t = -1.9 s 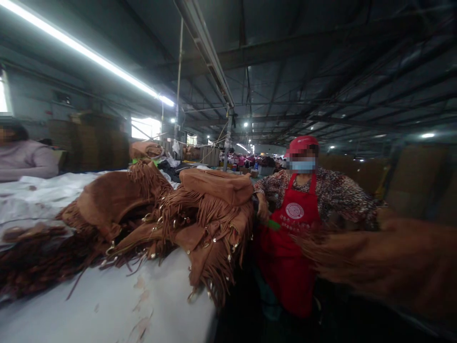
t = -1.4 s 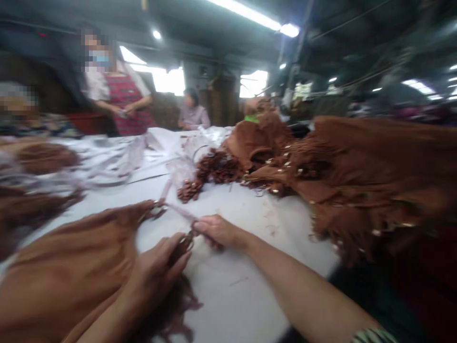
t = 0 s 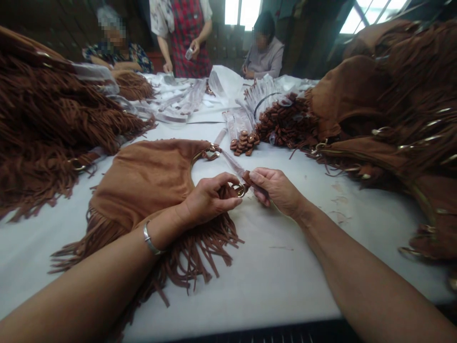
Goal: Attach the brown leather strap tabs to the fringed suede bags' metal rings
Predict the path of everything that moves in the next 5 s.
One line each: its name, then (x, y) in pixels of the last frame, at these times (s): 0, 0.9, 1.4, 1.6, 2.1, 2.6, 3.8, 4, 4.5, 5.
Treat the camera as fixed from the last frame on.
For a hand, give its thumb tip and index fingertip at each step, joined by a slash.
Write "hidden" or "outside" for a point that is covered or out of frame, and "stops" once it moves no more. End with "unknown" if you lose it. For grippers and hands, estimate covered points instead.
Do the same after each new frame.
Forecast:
plastic-wrapped brown leather strap: (234, 165) (234, 167) (235, 170) (236, 171) (236, 172) (238, 175) (243, 167) (246, 171) (242, 171) (242, 176)
left hand: (240, 200)/(240, 186) (239, 210)/(239, 196) (239, 213)/(241, 196) (240, 213)/(241, 197) (240, 210)/(245, 190) (245, 217)/(239, 209) (244, 209)/(244, 198) (245, 216)/(243, 216) (249, 214)/(242, 204) (248, 219)/(242, 209)
right hand: (250, 172)/(247, 183) (245, 180)/(246, 194) (245, 185)/(248, 197) (247, 184)/(250, 198) (247, 197)/(251, 208) (254, 200)/(259, 208) (259, 202)/(264, 213) (269, 221)/(273, 220) (256, 198)/(259, 208) (255, 213)/(261, 225)

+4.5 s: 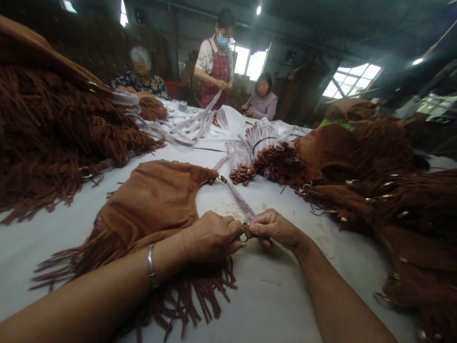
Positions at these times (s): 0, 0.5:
right hand: (250, 227)/(251, 237) (249, 242)/(252, 253)

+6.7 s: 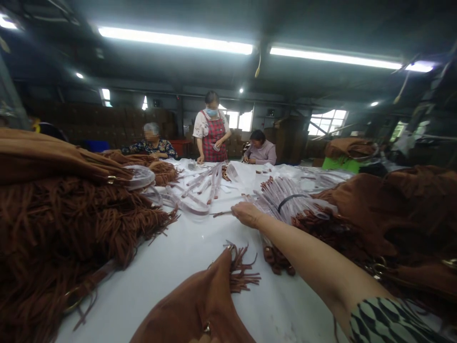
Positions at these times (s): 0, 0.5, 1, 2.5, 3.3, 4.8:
brown fringed suede bag: (196, 314) outside hidden outside outside outside
plastic-wrapped brown leather strap: (239, 212) (290, 289) hidden hidden outside outside
left hand: (238, 266)/(252, 268) (233, 335)/(234, 335) unknown
right hand: (233, 212)/(234, 211) (256, 249)/(258, 257) unknown

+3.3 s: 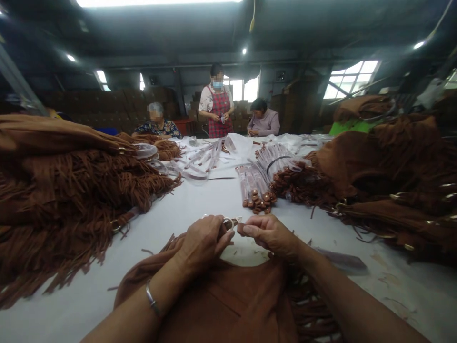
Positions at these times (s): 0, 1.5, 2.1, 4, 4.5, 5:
brown fringed suede bag: (214, 300) (212, 336) (215, 333) (154, 257) (161, 257) (141, 285)
plastic-wrapped brown leather strap: (307, 252) (302, 264) (297, 261) (273, 216) (279, 214) (266, 222)
left hand: (231, 233)/(223, 231) (232, 248)/(225, 243) (240, 256)/(230, 254) (231, 292)/(231, 283) (274, 275)/(257, 278) (277, 292)/(264, 280)
right hand: (243, 226)/(244, 235) (238, 239)/(244, 246) (241, 247)/(247, 252) (274, 207)/(272, 207) (274, 201)/(274, 211) (261, 207)/(261, 213)

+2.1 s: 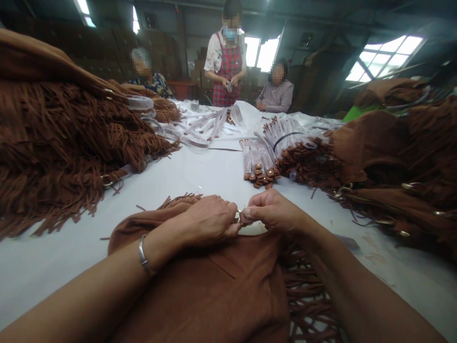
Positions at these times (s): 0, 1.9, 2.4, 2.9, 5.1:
brown fringed suede bag: (211, 286) (151, 213) (158, 213) (134, 237) (124, 251)
plastic-wrapped brown leather strap: (307, 233) (279, 190) (287, 189) (272, 195) (236, 201)
left hand: (241, 223)/(230, 220) (229, 254)/(229, 246) (278, 244)/(257, 244) (287, 259)/(268, 247) (253, 202)/(250, 208)
right hand: (245, 214)/(251, 220) (282, 180)/(280, 180) (284, 175)/(282, 185) (270, 178)/(268, 184) outside

